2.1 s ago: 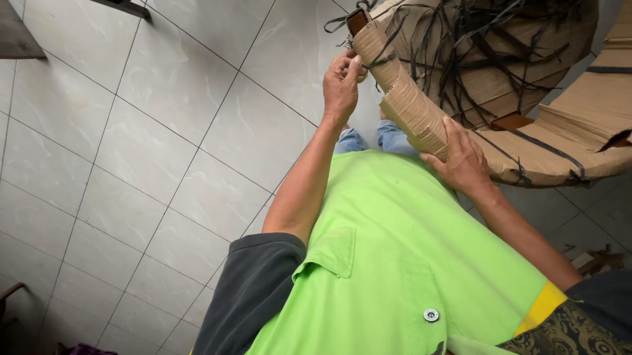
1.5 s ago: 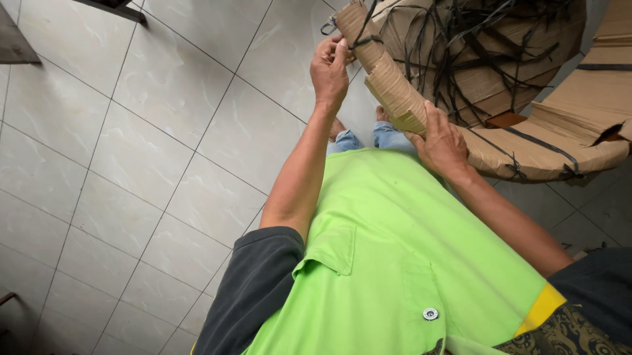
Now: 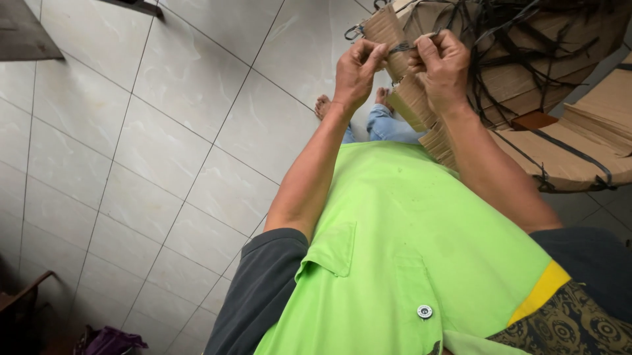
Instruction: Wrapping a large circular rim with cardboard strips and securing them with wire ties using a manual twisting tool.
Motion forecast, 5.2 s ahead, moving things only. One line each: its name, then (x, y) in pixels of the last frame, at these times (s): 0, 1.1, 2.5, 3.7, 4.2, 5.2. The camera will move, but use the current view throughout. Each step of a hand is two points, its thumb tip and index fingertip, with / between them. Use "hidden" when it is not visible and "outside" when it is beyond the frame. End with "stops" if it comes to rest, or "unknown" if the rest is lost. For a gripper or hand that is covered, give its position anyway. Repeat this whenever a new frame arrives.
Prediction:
cardboard-wrapped round chair frame: (523, 87) (523, 87) (523, 87) (523, 87) (558, 46) (558, 94)
black plastic tie: (398, 48) (387, 51) (379, 47) (382, 54) (396, 51) (396, 51)
black plastic tie: hidden hidden hidden hidden (485, 31) (615, 34)
left hand: (385, 48)/(384, 54) (381, 51)/(378, 52) (376, 56)/(376, 61) (373, 73)/(375, 72) (450, 154)/(463, 115) (454, 155)/(466, 120)
right hand: (421, 35)/(420, 44) (393, 45)/(399, 49) (386, 48)/(387, 57) (395, 34)/(400, 38) (457, 49)/(454, 46) outside

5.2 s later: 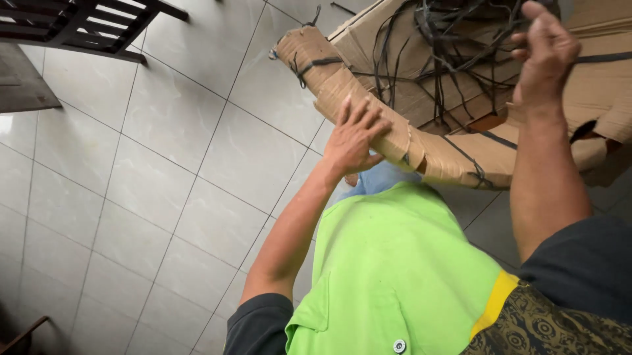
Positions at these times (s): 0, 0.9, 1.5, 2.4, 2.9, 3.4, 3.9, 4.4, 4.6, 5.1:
black plastic tie: (513, 25) (516, 113) (515, 132) (486, 117) (428, 133) (482, 112) (434, 133) (499, 118) (495, 123) (489, 127)
left hand: (389, 159)/(394, 122) (500, 141)/(498, 138) (485, 159)/(481, 152) (406, 100)/(418, 102) (415, 109)/(427, 111) (478, 131)/(478, 122) (416, 112)/(437, 106) (462, 159)/(463, 175) (447, 174)/(443, 195) (410, 184)/(414, 197)
right hand: (537, 21)/(528, 5) (537, 117)/(540, 99) (575, 49)/(544, 48) (544, 112)/(533, 116) (442, 150)/(437, 109) (497, 85)/(487, 104) (451, 132)/(447, 147) (563, 29)/(572, 44) (585, 31)/(591, 42) (621, 20)/(602, 34)

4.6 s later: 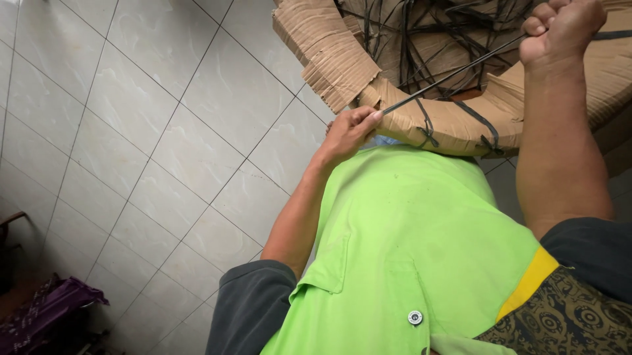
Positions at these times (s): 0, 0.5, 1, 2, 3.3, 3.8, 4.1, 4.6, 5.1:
black plastic tie: (449, 75) (445, 80) (363, 91) (379, 65) (368, 57) (403, 50) (409, 54) (364, 40) (339, 61)
left hand: (381, 112)/(373, 134) (349, 121)/(350, 136) (349, 98)/(343, 115) (330, 54)/(340, 91) (356, 36)/(378, 56) (401, 68)/(405, 89) (393, 90)/(393, 109) (321, 119)/(329, 123) (333, 92)/(339, 95)
right hand: outside/(574, 6) outside/(589, 1) (361, 75)/(366, 44) (387, 80)/(384, 75) (380, 61)/(369, 78) (414, 21)/(396, 34) outside (377, 45)/(372, 45) (367, 50)/(364, 63)

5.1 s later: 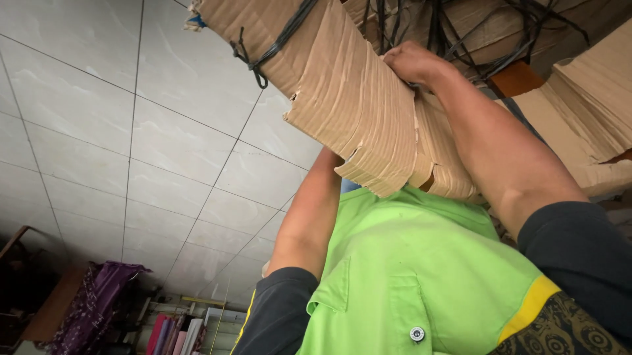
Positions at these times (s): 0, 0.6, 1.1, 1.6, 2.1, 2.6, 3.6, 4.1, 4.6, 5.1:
black plastic tie: (358, 110) (325, 163) (425, 217) (394, 210) (402, 204) (413, 182) (380, 190) (397, 190) (385, 195) (382, 205)
left hand: (346, 120)/(351, 117) (324, 165)/(325, 172) (371, 252)/(374, 261) (377, 275)/(382, 281) (393, 263)/(401, 246) (389, 191)/(392, 185) (386, 181)/(387, 185) (389, 196)/(392, 192) (381, 191)/(380, 195) (376, 191)/(384, 185)
right hand: (384, 58)/(380, 73) (424, 103)/(414, 106) (415, 188)/(397, 188) (374, 206)/(368, 205) (371, 192)/(380, 198) (397, 211)/(388, 205) (371, 208)/(365, 194) (407, 182)/(407, 181) (392, 194)/(391, 192) (383, 219)/(382, 207)

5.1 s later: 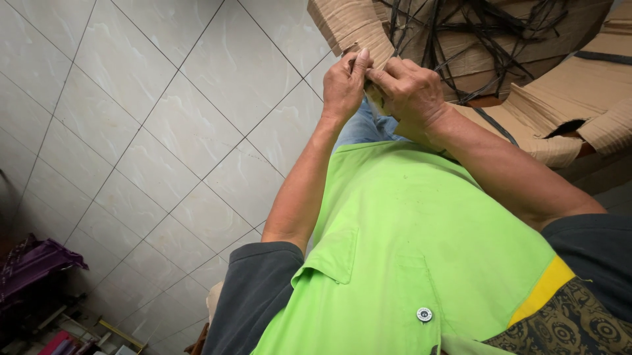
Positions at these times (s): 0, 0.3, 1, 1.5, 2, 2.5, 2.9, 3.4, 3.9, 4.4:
black plastic tie: (367, 74) (367, 73) (370, 73) (374, 70) (374, 57) (371, 56) (381, 55) (344, 58) (357, 66) (371, 61)
left hand: (366, 51)/(372, 69) (363, 51)/(370, 69) (366, 65)/(373, 71) (373, 67)/(379, 63) (358, 69)/(371, 69) (356, 74)/(361, 72) (372, 63)/(376, 62) (373, 75)/(358, 95) (356, 60)/(372, 69) (369, 70)/(370, 55)
right hand: (366, 79)/(367, 71) (371, 78)/(370, 67) (381, 72)/(375, 67) (383, 69)/(380, 67) (381, 80)/(379, 56) (378, 51)/(381, 61) (387, 61)/(390, 72) (341, 60)/(352, 70) (372, 76)/(373, 63) (383, 57)/(385, 60)

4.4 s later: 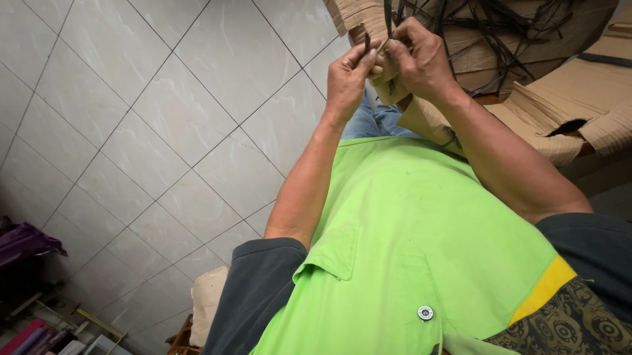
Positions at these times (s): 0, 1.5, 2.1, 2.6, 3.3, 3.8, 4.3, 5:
black plastic tie: (380, 45) (373, 56) (367, 51) (359, 54) (375, 47) (369, 46) stops
left hand: (377, 55)/(379, 40) (377, 48)/(378, 36) (372, 51)/(375, 36) (371, 45)/(381, 51) (373, 36)/(381, 43) (374, 35)/(378, 44) (374, 31)/(370, 59) (373, 29)/(371, 50)
right hand: (393, 42)/(394, 45) (386, 32)/(387, 27) (380, 45)/(384, 41) (372, 39)/(376, 20) (394, 17)/(397, 26) (383, 47)/(373, 27) (388, 38)/(392, 46) (387, 39)/(391, 43)

